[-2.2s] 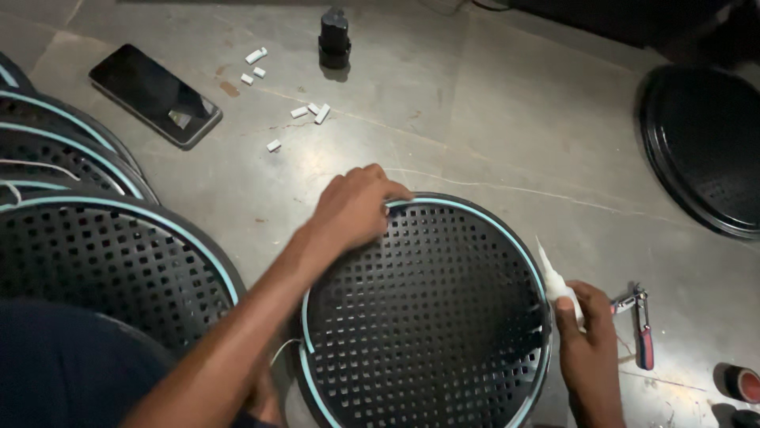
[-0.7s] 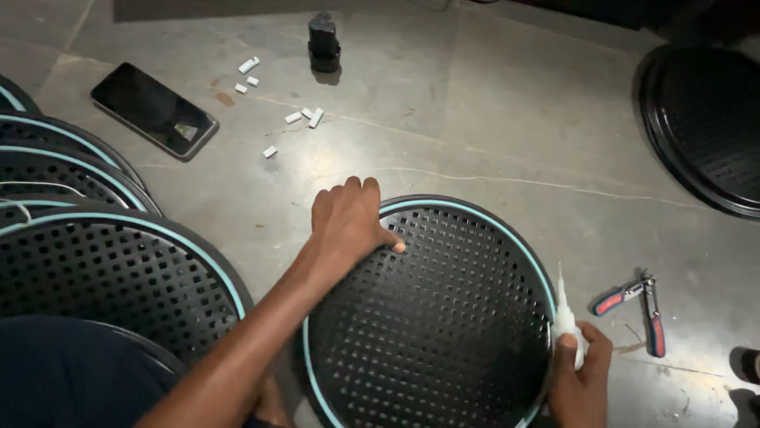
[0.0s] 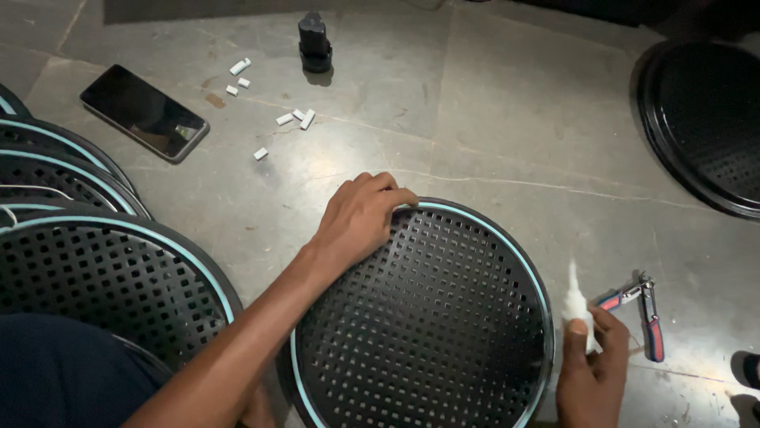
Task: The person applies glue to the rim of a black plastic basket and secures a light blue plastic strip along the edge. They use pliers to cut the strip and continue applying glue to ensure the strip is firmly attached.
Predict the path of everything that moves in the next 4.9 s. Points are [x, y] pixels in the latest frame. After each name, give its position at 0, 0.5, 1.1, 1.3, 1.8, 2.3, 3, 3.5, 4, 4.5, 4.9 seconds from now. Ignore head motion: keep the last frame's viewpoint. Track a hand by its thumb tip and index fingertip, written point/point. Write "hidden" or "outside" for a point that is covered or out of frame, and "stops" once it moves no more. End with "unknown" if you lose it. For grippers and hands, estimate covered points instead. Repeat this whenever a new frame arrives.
round black perforated basket: [418, 323] [421, 322] [416, 314] [417, 313] [420, 314] [421, 316] [427, 326] [435, 330] [405, 331] [426, 329] [412, 339]
light blue plastic strip: [469, 215] [465, 215] [439, 207] [436, 205] [448, 208] [466, 212] [481, 215] [478, 212] [456, 215] [469, 213] [478, 227]
white glue bottle: [578, 313] [525, 238] [476, 214] [473, 209] [492, 213] [609, 236] [583, 249] [591, 256] stops
left hand: [387, 209]/[413, 200] [392, 207]/[403, 202] [386, 202]/[398, 197] [387, 202]/[399, 195] [389, 203]/[399, 199] [390, 205]/[399, 201] [397, 235]/[405, 198] [386, 229]/[343, 219] [406, 172]/[377, 167] [355, 260]/[323, 248] [405, 206]/[383, 186]
right hand: [575, 321]/[589, 307] [532, 248]/[538, 228] [488, 229]/[480, 203] [491, 234]/[477, 199] [509, 228]/[506, 201] [609, 249]/[623, 238] [562, 257]/[601, 246] [544, 324]/[567, 330] [520, 366]/[537, 396] [545, 328]/[557, 353] [551, 361]/[553, 393]

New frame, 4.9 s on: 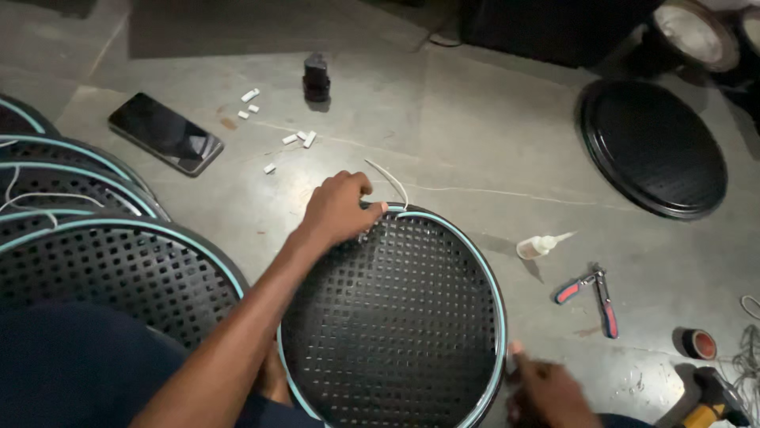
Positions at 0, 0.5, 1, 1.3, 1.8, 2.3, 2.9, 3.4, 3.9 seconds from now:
light blue plastic strip: [445, 225] [454, 224] [449, 223] [450, 225] [450, 228] [448, 229] [450, 232] [457, 235] [456, 237]
red-handled cutting pliers: [593, 292] [585, 281] [579, 280] [584, 273] [664, 259] [423, 243] [414, 241] [419, 243] [417, 247]
left hand: [385, 207]/[367, 193] [407, 216]/[404, 204] [405, 207]/[403, 200] [405, 207]/[406, 201] [404, 209]/[403, 204] [405, 211]/[403, 207] [407, 210]/[403, 207] [411, 219]/[400, 223] [408, 227]/[400, 233]
right hand: [518, 350]/[523, 384] [581, 290]/[606, 279] [589, 295]/[599, 287] [588, 291]/[590, 284] [714, 298]/[699, 290] [414, 242]/[409, 254] [411, 233]/[408, 255] [414, 245]/[415, 258] [415, 251]/[421, 251]

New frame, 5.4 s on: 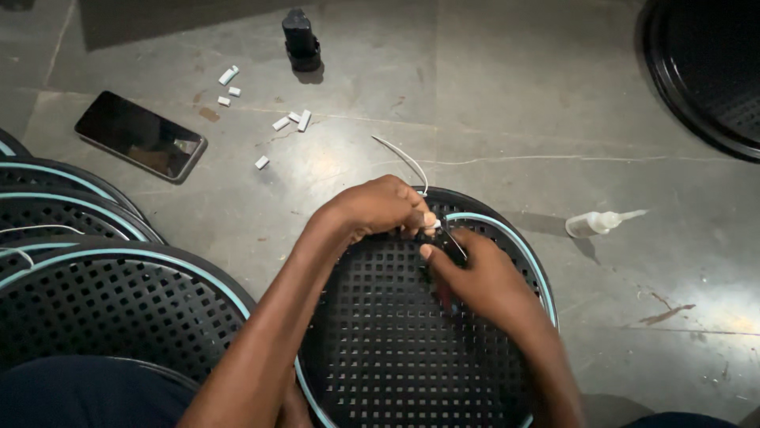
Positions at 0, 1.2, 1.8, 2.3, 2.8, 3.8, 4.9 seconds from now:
round black perforated basket: [425, 316] [417, 316] [414, 315] stops
light blue plastic strip: [484, 220] [476, 214] [467, 205] stops
red-handled cutting pliers: [449, 247] [610, 325] stops
left hand: [426, 226]/[427, 232] [412, 217]/[390, 191] [395, 211]/[359, 178] [407, 186]/[420, 185] [399, 190]/[417, 186] stops
right hand: [424, 250]/[438, 263] [519, 306]/[552, 300] [491, 268]/[529, 246] [527, 268]/[522, 242] [531, 273]/[518, 239] stops

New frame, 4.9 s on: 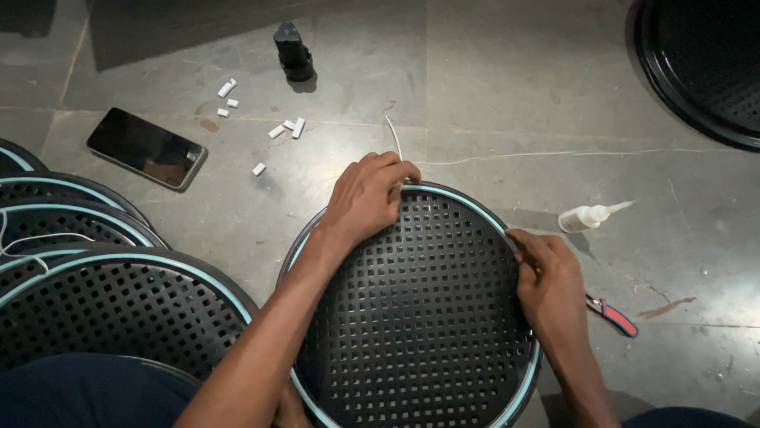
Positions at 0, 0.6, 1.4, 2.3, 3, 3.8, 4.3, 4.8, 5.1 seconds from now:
light blue plastic strip: [461, 199] [462, 200] [473, 203] [479, 210] [500, 232] stops
red-handled cutting pliers: [606, 311] [606, 311] [560, 306] [557, 293] [502, 257] [510, 242] stops
left hand: [397, 186]/[413, 181] [402, 190]/[412, 183] [417, 190]/[428, 187] [445, 216]/[455, 216] [476, 221]/[474, 212] [496, 212]/[500, 219] [495, 220]/[500, 223] [496, 217]/[500, 224] [492, 210]/[497, 219]
right hand: [529, 263]/[514, 227] [526, 272]/[505, 223] [565, 286]/[573, 278] [556, 307]/[547, 286] [492, 270]/[477, 267] [508, 254]/[509, 220] [497, 248]/[517, 249] [502, 254]/[513, 232] [507, 250]/[517, 245]

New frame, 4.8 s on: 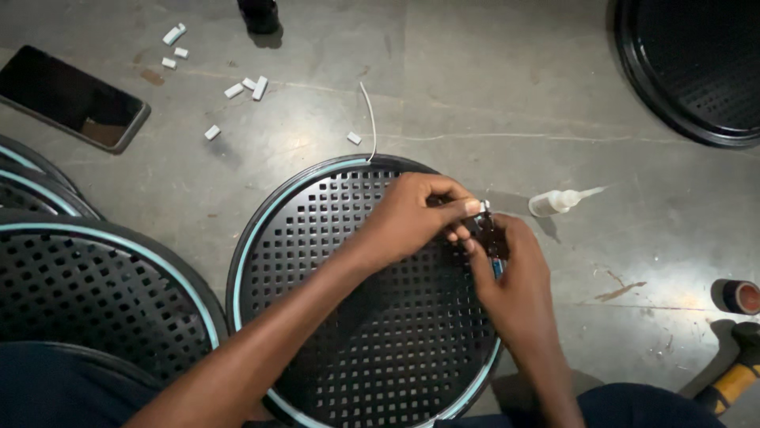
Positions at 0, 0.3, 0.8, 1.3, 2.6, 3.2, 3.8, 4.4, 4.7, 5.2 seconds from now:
light blue plastic strip: [480, 222] [479, 221] [477, 222] [478, 220] [482, 226] [480, 244] [480, 241] [479, 235] [481, 238] [479, 222]
red-handled cutting pliers: [493, 238] [492, 233] [488, 232] [494, 233] [500, 213] [489, 214] [493, 213] [497, 218] [498, 225] [502, 224]
left hand: [475, 204]/[477, 211] [472, 197]/[474, 207] [469, 204]/[470, 209] [470, 205]/[475, 209] [479, 196]/[483, 197] [477, 195]/[481, 205] [477, 196]/[481, 203] [483, 194]/[488, 203] [482, 204]/[487, 206] [484, 203]/[486, 210]
right hand: [476, 243]/[489, 221] [481, 239]/[491, 234] [479, 247]/[482, 216] [479, 237]/[500, 248] [502, 237]/[501, 194] [491, 230]/[493, 201] [496, 234]/[501, 194] [489, 225]/[501, 211] [490, 227]/[495, 211] [485, 230]/[502, 225]

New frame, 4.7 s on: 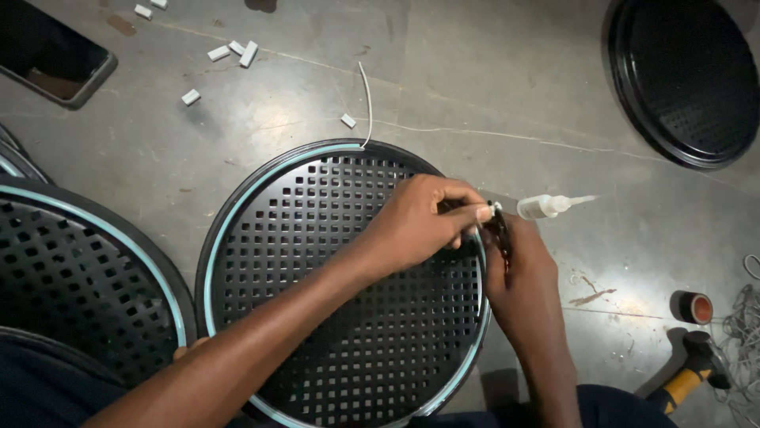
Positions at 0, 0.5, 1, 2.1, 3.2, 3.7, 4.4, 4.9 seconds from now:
light blue plastic strip: [480, 247] [481, 231] [482, 233] [434, 184] [427, 178] [429, 176] [427, 174] [437, 182]
red-handled cutting pliers: [501, 237] [502, 236] [502, 236] [509, 280] [551, 296] stops
left hand: [488, 213]/[489, 215] [490, 213]/[487, 219] [488, 219]/[483, 228] [354, 129]/[362, 119] [371, 150]/[366, 122] [374, 157]/[377, 145] [367, 156]/[382, 152] [370, 150]/[385, 153]
right hand: [486, 236]/[493, 220] [480, 238]/[496, 234] [481, 239]/[504, 245] [482, 265]/[511, 248] [477, 233]/[488, 209] [473, 238]/[468, 203] [473, 244]/[459, 195] [496, 246]/[503, 228]

